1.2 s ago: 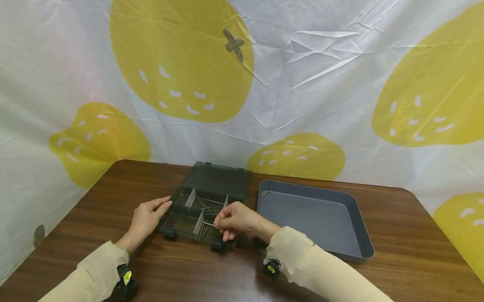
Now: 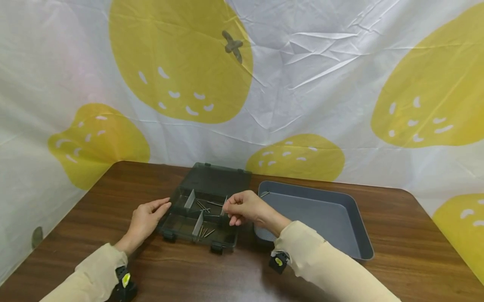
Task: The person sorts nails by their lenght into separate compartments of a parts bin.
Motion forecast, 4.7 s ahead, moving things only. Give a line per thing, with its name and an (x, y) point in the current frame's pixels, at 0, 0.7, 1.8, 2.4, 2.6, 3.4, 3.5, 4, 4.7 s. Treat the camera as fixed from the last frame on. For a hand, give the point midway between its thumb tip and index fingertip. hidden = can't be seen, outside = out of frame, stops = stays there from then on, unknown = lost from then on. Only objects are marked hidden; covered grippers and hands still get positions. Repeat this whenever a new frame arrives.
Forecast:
right hand: (228, 207) (265, 178) (272, 189) (269, 191) (269, 191) (269, 194) stops

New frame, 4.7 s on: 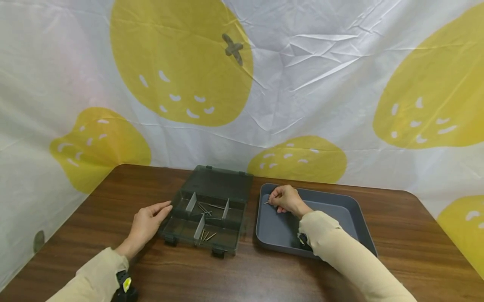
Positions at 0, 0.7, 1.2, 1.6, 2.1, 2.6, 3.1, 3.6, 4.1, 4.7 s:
short metal nail: (268, 202) (267, 200) (268, 196) (267, 191) (262, 188) (246, 196) (232, 208) (222, 219) (219, 225) (217, 230)
right hand: (271, 200) (271, 199) (272, 195) (272, 191) (267, 187) (253, 196) (240, 208) (231, 218) (227, 224) (227, 226)

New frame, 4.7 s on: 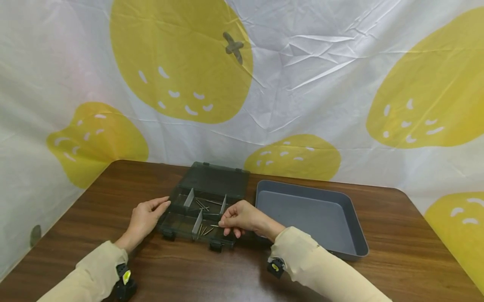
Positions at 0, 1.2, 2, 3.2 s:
short metal nail: (215, 226) (220, 238) stops
left hand: (176, 196) (178, 174) (188, 173) unknown
right hand: (225, 222) (251, 176) (250, 176) unknown

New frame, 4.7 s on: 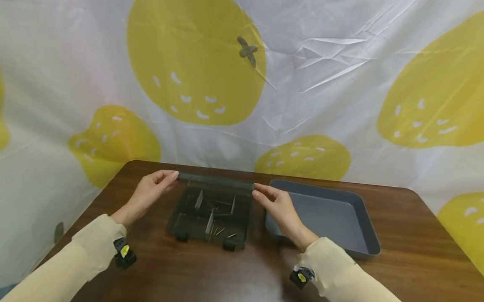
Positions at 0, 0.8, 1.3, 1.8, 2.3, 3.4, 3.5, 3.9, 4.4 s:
left hand: (185, 173) (181, 207) (182, 211) (182, 212) (183, 213) (183, 217) stops
right hand: (255, 187) (249, 216) (249, 221) (248, 223) (249, 225) (244, 229) stops

